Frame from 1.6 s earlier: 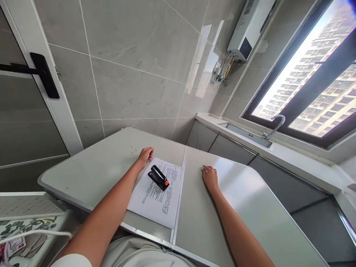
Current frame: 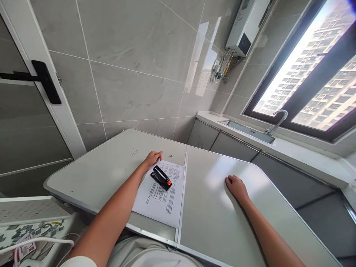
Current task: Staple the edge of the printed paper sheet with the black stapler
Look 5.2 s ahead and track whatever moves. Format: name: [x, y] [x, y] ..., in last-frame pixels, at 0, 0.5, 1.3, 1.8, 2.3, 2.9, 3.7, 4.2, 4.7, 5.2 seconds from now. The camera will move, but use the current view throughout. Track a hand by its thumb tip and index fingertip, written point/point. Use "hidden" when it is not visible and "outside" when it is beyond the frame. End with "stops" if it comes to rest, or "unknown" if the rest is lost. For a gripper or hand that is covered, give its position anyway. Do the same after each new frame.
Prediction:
black stapler with orange button: [161, 178] [161, 178] [161, 178] [161, 178] [161, 178] [161, 178] [188, 178] [187, 177] stops
printed paper sheet: [160, 193] [160, 193] [160, 193] [160, 189] [171, 194] [185, 198] stops
left hand: [164, 152]/[160, 160] [162, 154]/[164, 157] [166, 163]/[165, 162] [165, 158]/[166, 158] [164, 154]/[165, 156] [171, 171]/[172, 173] [171, 174]/[173, 175] [176, 182]/[177, 176] stops
right hand: [227, 178]/[227, 183] [227, 177]/[231, 184] [211, 177]/[213, 184] [181, 183]/[181, 175] [189, 190]/[185, 189] [201, 194]/[202, 198] [191, 182]/[190, 177] [191, 181]/[195, 180] [191, 181]/[196, 181] [190, 181]/[193, 176]

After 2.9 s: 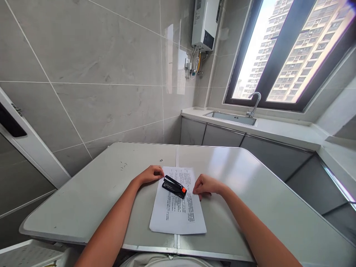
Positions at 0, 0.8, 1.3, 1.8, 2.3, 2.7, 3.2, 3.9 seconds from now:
black stapler with orange button: [174, 187] [179, 180] [178, 178] [178, 178] [178, 178] [180, 175] [177, 177] [182, 181]
left hand: [163, 176]/[164, 178] [163, 180]/[166, 180] [168, 186]/[169, 180] [167, 186]/[168, 180] [167, 185]/[167, 180] [164, 165]/[168, 162] [166, 168]/[170, 171] [162, 167]/[165, 164]
right hand: [195, 192]/[197, 196] [183, 182]/[182, 177] [184, 181]/[188, 179] [184, 181]/[189, 180] [183, 182]/[185, 176] [186, 177]/[183, 174] [183, 185]/[176, 183] [183, 184]/[184, 179]

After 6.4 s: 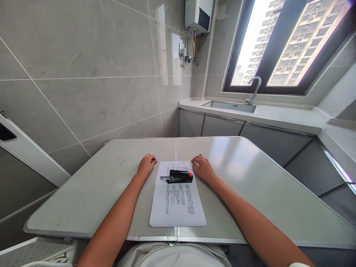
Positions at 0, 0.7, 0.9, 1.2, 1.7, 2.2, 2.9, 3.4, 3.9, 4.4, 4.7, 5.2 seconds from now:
black stapler with orange button: [180, 177] [179, 173] [183, 166] [183, 166] [180, 171] [180, 171] [184, 170] [186, 171] [186, 178] [186, 177] [188, 174] [185, 174]
left hand: [155, 161]/[156, 162] [161, 154]/[163, 157] [162, 155]/[166, 155] [169, 159]/[169, 153] [174, 172]/[178, 166] [174, 172]/[178, 169] [173, 170]/[174, 171] [174, 168]/[176, 170] [175, 173]/[175, 174] [175, 170]/[176, 171] [175, 168]/[176, 172] [172, 167]/[172, 167]
right hand: [195, 163]/[190, 164] [178, 176]/[176, 167] [183, 168]/[182, 161] [183, 168]/[182, 162] [180, 173]/[178, 166] [179, 173]/[178, 168] [182, 171]/[182, 165] [184, 170]/[184, 165] [184, 175]/[183, 169] [184, 171]/[183, 167] [185, 169]/[184, 165] [182, 171]/[181, 166]

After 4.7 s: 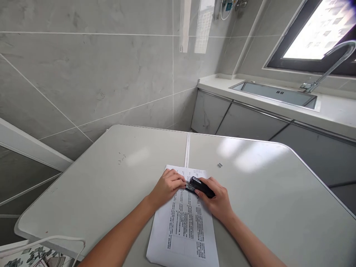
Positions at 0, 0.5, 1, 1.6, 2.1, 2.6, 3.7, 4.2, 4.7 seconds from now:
black stapler with orange button: [200, 188] [196, 186] [197, 187] [199, 188] [202, 190] [222, 187] [212, 176] stops
left hand: [185, 185]/[186, 189] [181, 181]/[181, 181] [184, 185]/[184, 185] [178, 186]/[178, 188] [188, 188]/[185, 184] [189, 187]/[191, 175] [191, 197]/[206, 188] stops
right hand: [198, 189]/[197, 182] [194, 191]/[194, 182] [195, 192]/[194, 184] [197, 193]/[196, 184] [201, 194]/[198, 184] [219, 194]/[215, 186] [214, 180]/[205, 171] stops

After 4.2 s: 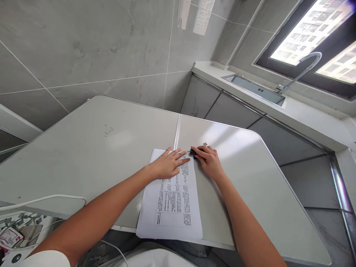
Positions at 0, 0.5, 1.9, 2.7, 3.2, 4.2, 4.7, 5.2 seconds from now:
black stapler with orange button: [195, 153] [195, 152] [178, 165] [198, 175] [200, 177] [200, 177] [199, 178] [186, 183]
printed paper sheet: [170, 194] [170, 194] [170, 194] [198, 190] [198, 191] [198, 191] [200, 192] [189, 201]
left hand: [177, 168]/[191, 160] [177, 168]/[191, 160] [158, 140]/[162, 144] [155, 137]/[156, 139] [139, 124]/[153, 122] [140, 124]/[153, 123] [140, 124]/[152, 124] [136, 123]/[146, 124]
right hand: [198, 154]/[190, 147] [197, 153]/[191, 147] [179, 168]/[180, 163] [200, 182]/[201, 174] [221, 153]/[221, 155] [219, 154]/[218, 156] [206, 187]/[192, 168] [186, 192]/[174, 181]

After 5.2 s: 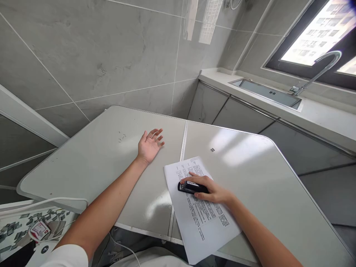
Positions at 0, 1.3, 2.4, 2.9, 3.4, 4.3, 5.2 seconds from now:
black stapler with orange button: [194, 188] [155, 169] [155, 169] [155, 169] [155, 169] [154, 168] [181, 168]
printed paper sheet: [197, 207] [152, 185] [152, 185] [152, 185] [152, 185] [152, 185] [179, 186]
left hand: [147, 130]/[156, 130] [137, 128]/[139, 132] [138, 128]/[139, 132] [138, 128]/[139, 132] [155, 135]/[152, 136] [136, 129]/[133, 141] [173, 156]/[177, 153]
right hand: [194, 196]/[182, 185] [215, 151]/[211, 150] [207, 144]/[212, 149] [234, 157]/[236, 162] [233, 157]/[238, 162] [158, 176]/[151, 163] [182, 174]/[180, 168]

